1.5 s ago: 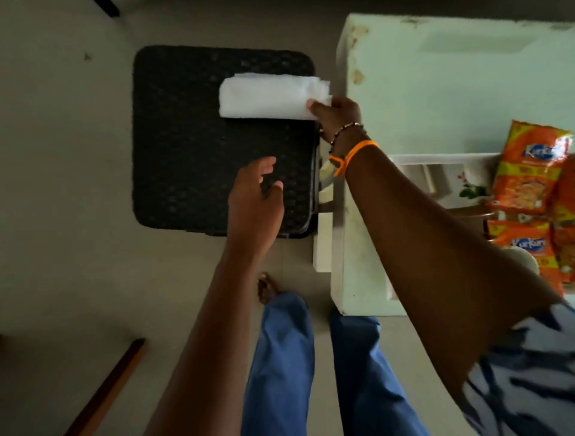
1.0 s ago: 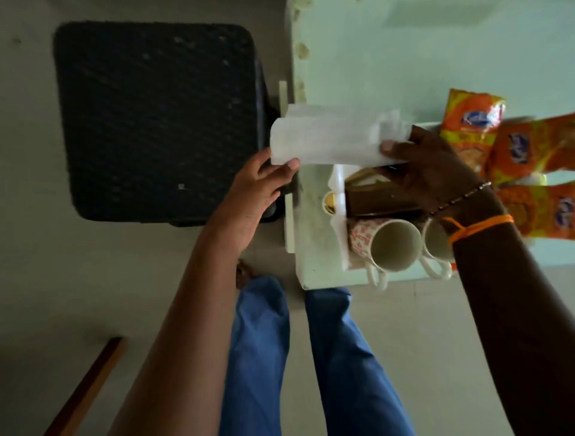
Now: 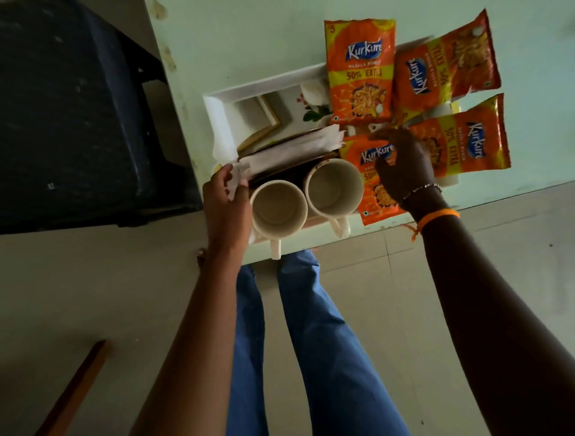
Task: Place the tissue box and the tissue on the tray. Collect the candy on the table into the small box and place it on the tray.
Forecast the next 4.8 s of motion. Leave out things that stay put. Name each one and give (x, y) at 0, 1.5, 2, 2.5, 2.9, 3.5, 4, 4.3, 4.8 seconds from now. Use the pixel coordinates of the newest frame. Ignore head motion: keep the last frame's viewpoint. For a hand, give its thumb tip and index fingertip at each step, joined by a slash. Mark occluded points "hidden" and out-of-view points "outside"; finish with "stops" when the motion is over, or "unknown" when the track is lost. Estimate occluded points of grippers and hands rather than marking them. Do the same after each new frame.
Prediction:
folded white tissue: (289, 153) outside stops
white serving tray with mugs and snacks: (331, 139) (373, 104) (448, 12) (452, 5) (445, 2) stops
small clear plastic box: hidden hidden outside outside outside outside outside outside (563, 140)
left hand: (241, 179)/(231, 161) (277, 194)/(268, 172) (355, 106)/(341, 93) (360, 98)/(346, 77) (401, 147)/(395, 133) outside outside outside outside
right hand: (377, 157)/(378, 131) (458, 175)/(480, 157) (535, 79)/(562, 59) (539, 66)/(560, 49) outside outside outside outside outside

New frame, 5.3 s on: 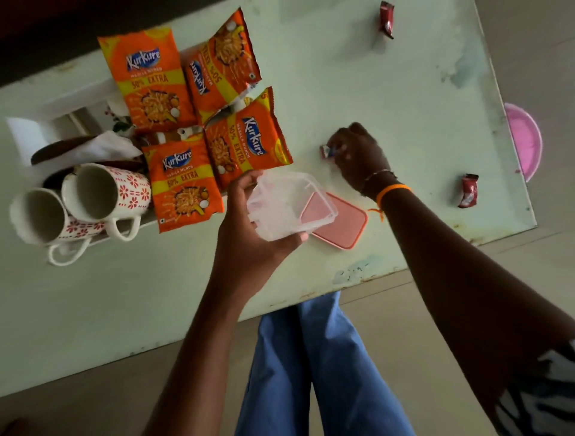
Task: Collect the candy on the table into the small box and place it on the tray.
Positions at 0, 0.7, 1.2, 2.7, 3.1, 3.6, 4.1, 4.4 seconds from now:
small clear plastic box: (290, 206) (339, 150) (342, 168) (271, 238) (257, 228) (265, 222) (295, 193) (278, 193)
pink box lid: (335, 220) (335, 220) (335, 220) (323, 215) (320, 264) (344, 205) (301, 172) (274, 179)
blue and orange wrapped candy: (330, 150) (357, 136) (358, 158) (288, 245) (268, 236) (279, 229) hidden hidden
red wrapped candy: (386, 20) (387, 15) (420, 111) hidden hidden hidden hidden hidden
left hand: (308, 234)/(266, 171) (356, 173)/(318, 109) (356, 190)/(333, 127) (277, 278)/(244, 223) (260, 264)/(221, 212) (261, 255)/(225, 202) (282, 211)/(251, 150) (257, 212)/(231, 153)
right hand: (341, 147)/(333, 142) (377, 65)/(377, 18) (428, 104)/(438, 104) (315, 236)/(316, 190) (300, 265)/(311, 212) (345, 198)/(359, 184) (319, 217)/(312, 156) (287, 229)/(280, 163)

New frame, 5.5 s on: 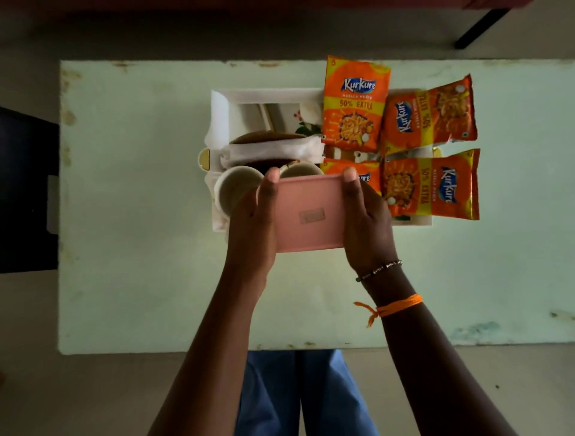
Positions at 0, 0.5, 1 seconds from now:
small clear plastic box: (310, 218) (278, 105) (275, 121)
pink box lid: (310, 213) (278, 93) (274, 113)
left hand: (276, 165)/(301, 183) (244, 110)/(241, 90) (241, 127)/(253, 115)
right hand: (345, 169)/(339, 209) (312, 101)/(309, 94) (311, 112)/(304, 105)

